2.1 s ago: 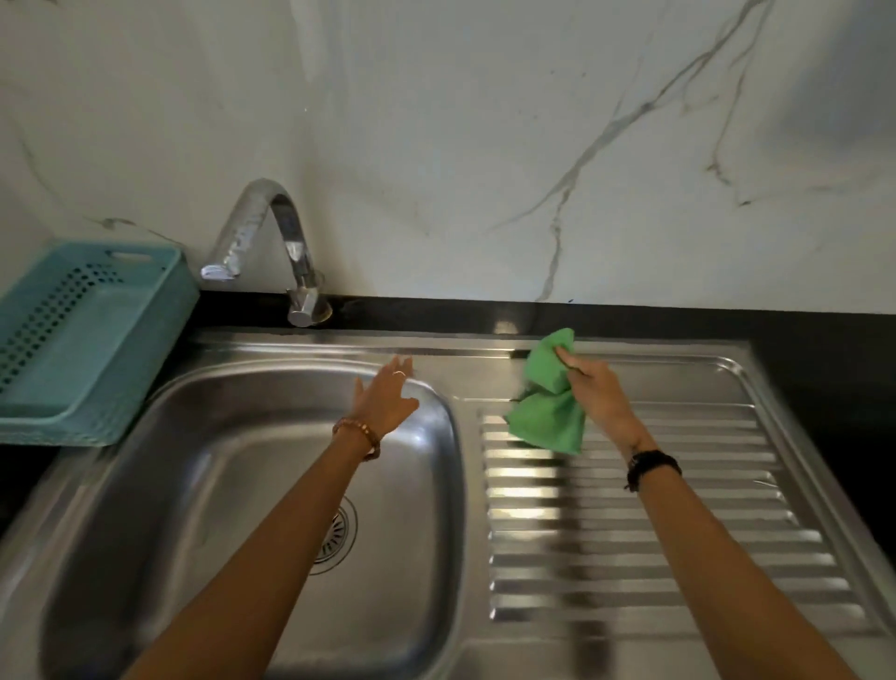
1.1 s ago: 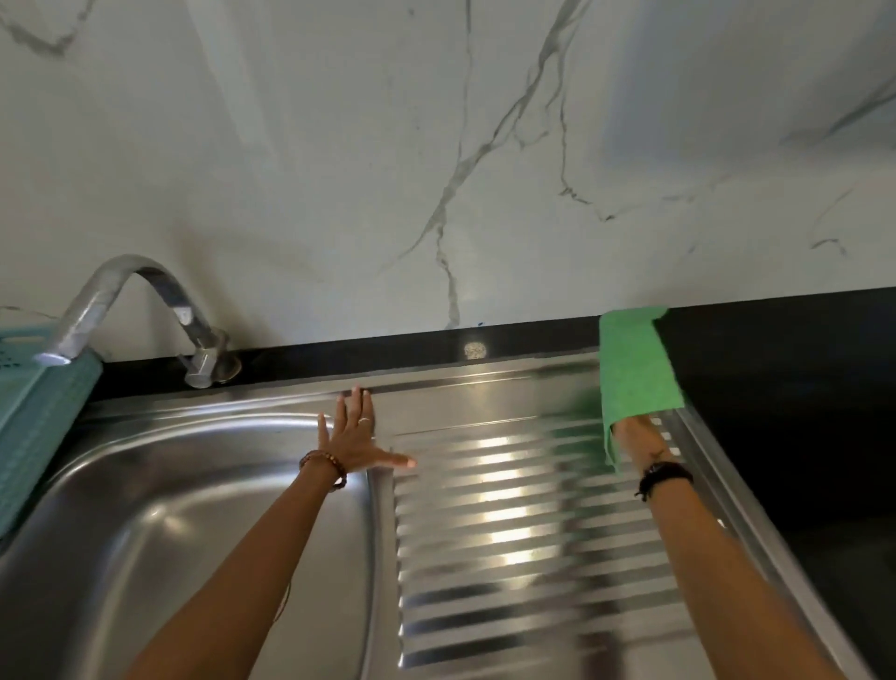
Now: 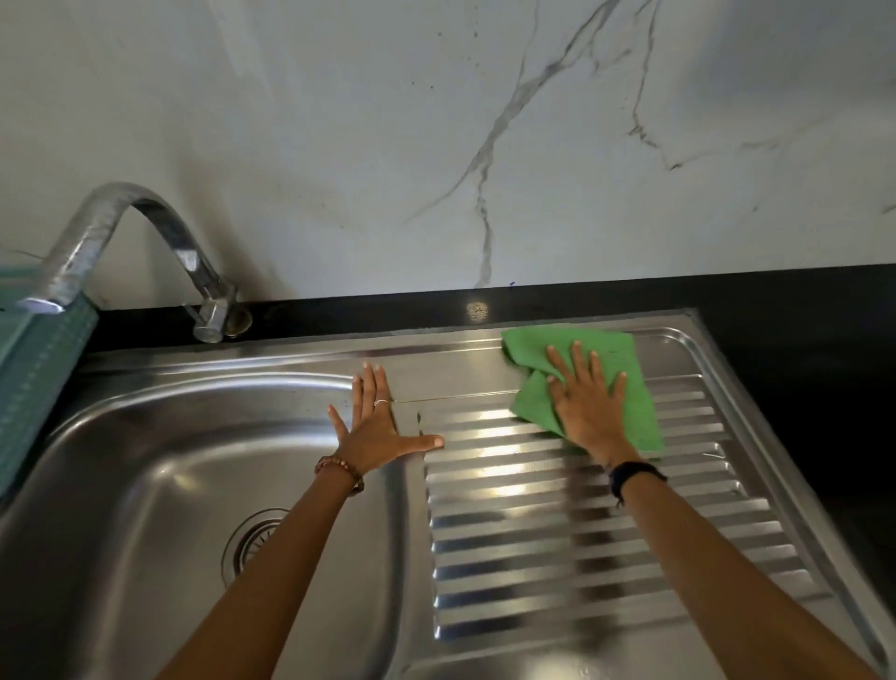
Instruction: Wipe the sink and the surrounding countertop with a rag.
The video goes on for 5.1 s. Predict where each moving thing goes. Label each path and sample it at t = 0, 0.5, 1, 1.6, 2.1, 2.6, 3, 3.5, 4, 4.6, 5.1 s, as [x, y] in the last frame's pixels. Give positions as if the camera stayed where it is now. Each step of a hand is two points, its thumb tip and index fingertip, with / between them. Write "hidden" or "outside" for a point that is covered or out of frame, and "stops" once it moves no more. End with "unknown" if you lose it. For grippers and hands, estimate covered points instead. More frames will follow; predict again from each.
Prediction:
green cleaning rag: [584, 384] [450, 388] [597, 371] [672, 369] [639, 365] [683, 364] [709, 414] [697, 412] [695, 402] [501, 417] [422, 445]
left hand: [440, 441]/[380, 362] [410, 443]/[378, 362] [562, 424]/[524, 364] [633, 462]/[575, 392] [628, 466]/[577, 393] [627, 465]/[577, 392] [626, 463]/[575, 391] [626, 460]/[576, 392] [540, 484]/[442, 437] [426, 515]/[407, 466] [417, 557]/[396, 532]
right hand: [551, 376]/[552, 343] [412, 402]/[404, 365] [566, 379]/[552, 347] [638, 373]/[631, 340] [610, 380]/[589, 353] [660, 366]/[662, 335] [689, 425]/[685, 389] [680, 418]/[687, 378] [669, 402]/[690, 372] [464, 414]/[492, 376] [386, 472]/[388, 420]

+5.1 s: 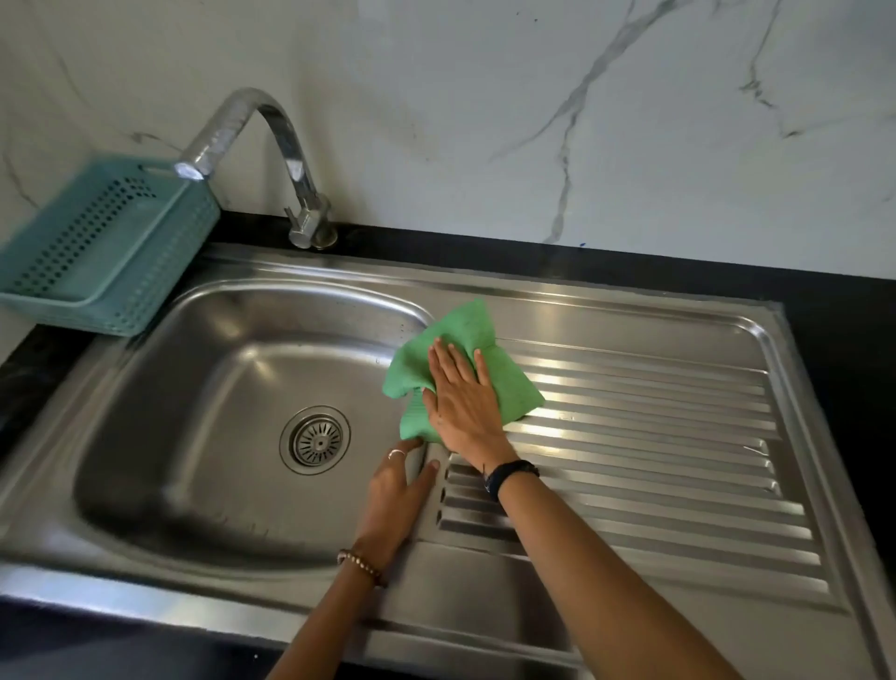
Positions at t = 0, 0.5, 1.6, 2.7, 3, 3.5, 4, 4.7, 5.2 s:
green cleaning rag: [459, 372] [703, 403] [480, 369] [742, 454] [553, 413] [494, 413] [730, 454] [582, 440] [568, 447]
left hand: [434, 460]/[421, 438] [618, 494]/[586, 429] [500, 458]/[456, 406] [463, 488]/[419, 440] [458, 484]/[422, 436] [475, 490]/[423, 433] [489, 508]/[442, 447] [482, 501]/[445, 447] [474, 499]/[441, 445]
right hand: [423, 385]/[434, 343] [674, 396]/[684, 360] [442, 382]/[441, 344] [702, 449]/[724, 412] [511, 415]/[526, 373] [459, 438]/[455, 391] [696, 456]/[702, 411] [542, 450]/[548, 403] [540, 468]/[536, 419]

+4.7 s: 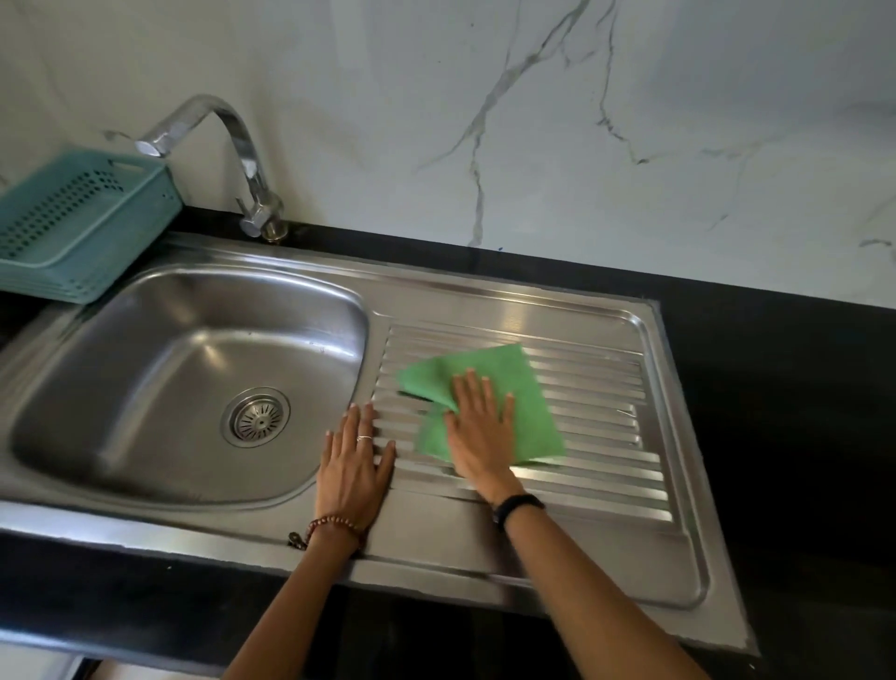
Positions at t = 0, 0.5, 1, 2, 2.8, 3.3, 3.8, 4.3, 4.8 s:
green cleaning rag: [484, 401] [472, 406] [636, 453] [425, 419] [629, 469] [426, 422] [409, 435] [635, 467] [610, 489]
left hand: [388, 441]/[364, 403] [382, 442]/[360, 399] [392, 445]/[361, 403] [380, 431]/[344, 387] [384, 432]/[357, 394] [368, 497]/[339, 415] [393, 509]/[362, 439] [449, 559]/[412, 448] [388, 519]/[341, 442]
right hand: [449, 408]/[458, 371] [446, 423]/[446, 383] [616, 457]/[631, 421] [404, 446]/[394, 405] [601, 471]/[615, 436] [395, 440]/[405, 397] [387, 464]/[383, 422] [615, 490]/[619, 446] [579, 501]/[587, 458]

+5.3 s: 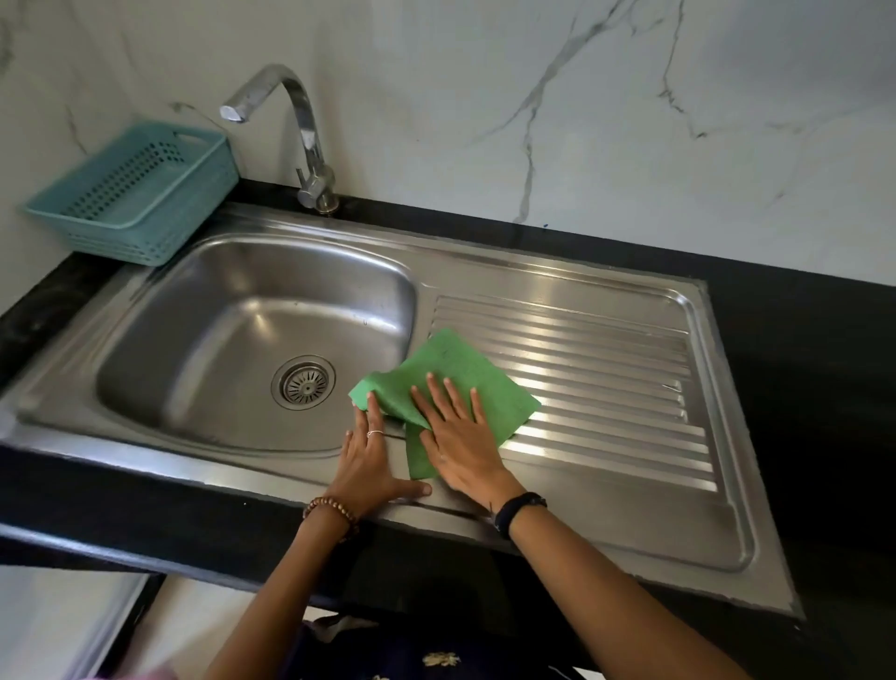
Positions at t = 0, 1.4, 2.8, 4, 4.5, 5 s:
green cleaning rag: [445, 397] [535, 443] [681, 490] [335, 445] [319, 463] [281, 464]
left hand: [435, 488]/[364, 389] [432, 497]/[390, 415] [467, 516]/[429, 433] [242, 455]/[244, 397] [204, 450]/[219, 409] [133, 434]/[150, 405]
right hand: [422, 428]/[415, 384] [508, 469]/[512, 420] [676, 523]/[682, 473] [320, 479]/[302, 445] [303, 516]/[273, 461] [257, 496]/[240, 450]

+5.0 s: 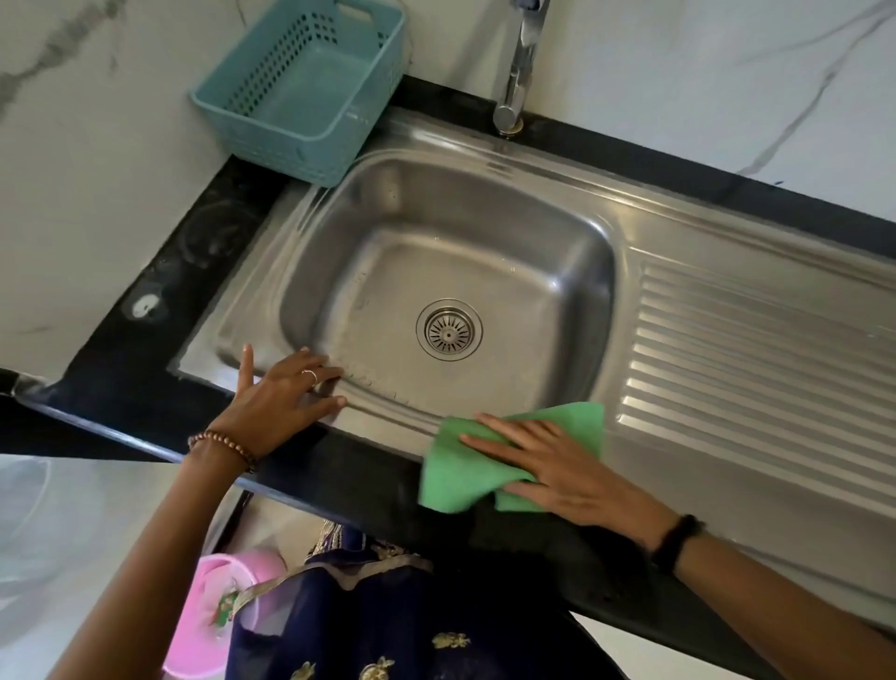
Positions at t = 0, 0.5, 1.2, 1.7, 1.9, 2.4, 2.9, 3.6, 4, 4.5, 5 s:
green cleaning rag: [510, 454] [306, 404] [246, 357] [252, 336] [260, 320] [308, 229] [345, 211] [513, 181] [449, 155] [590, 209] [613, 337]
left hand: [338, 393]/[342, 359] [281, 362]/[288, 311] [226, 294]/[242, 257] [250, 261]/[264, 222] [258, 238]/[274, 206] [296, 230]/[289, 194] [311, 212]/[305, 187] [338, 230]/[336, 190] [417, 204]/[404, 135] [434, 214]/[431, 147] [416, 368]/[434, 317]
right hand: [487, 485]/[461, 430] [316, 406]/[291, 363] [256, 369]/[239, 315] [250, 353]/[250, 294] [257, 317]/[261, 269] [307, 229]/[327, 210] [352, 202]/[331, 194] [505, 161]/[542, 190] [419, 202]/[412, 149] [579, 240]/[568, 182] [567, 357]/[593, 311]

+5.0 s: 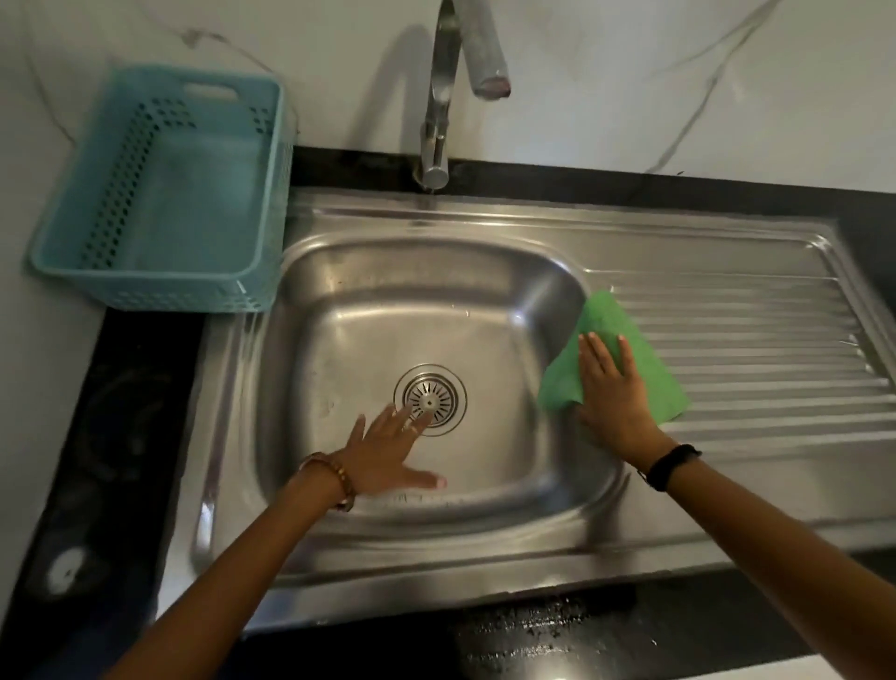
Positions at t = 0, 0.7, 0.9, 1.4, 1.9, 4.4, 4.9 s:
green cleaning rag: [610, 365] [560, 438] [562, 438] [503, 493] [517, 491] [483, 278] [538, 363]
left hand: [442, 478]/[429, 405] [438, 551]/[434, 488] [430, 543]/[429, 485] [384, 526]/[387, 483] [310, 519]/[273, 417] [366, 311]/[355, 244] [407, 331]/[383, 300]
right hand: [573, 397]/[581, 343] [539, 464]/[536, 447] [554, 458]/[565, 446] [488, 493]/[503, 485] [499, 489]/[506, 488] [488, 261]/[468, 278] [547, 378]/[546, 368]

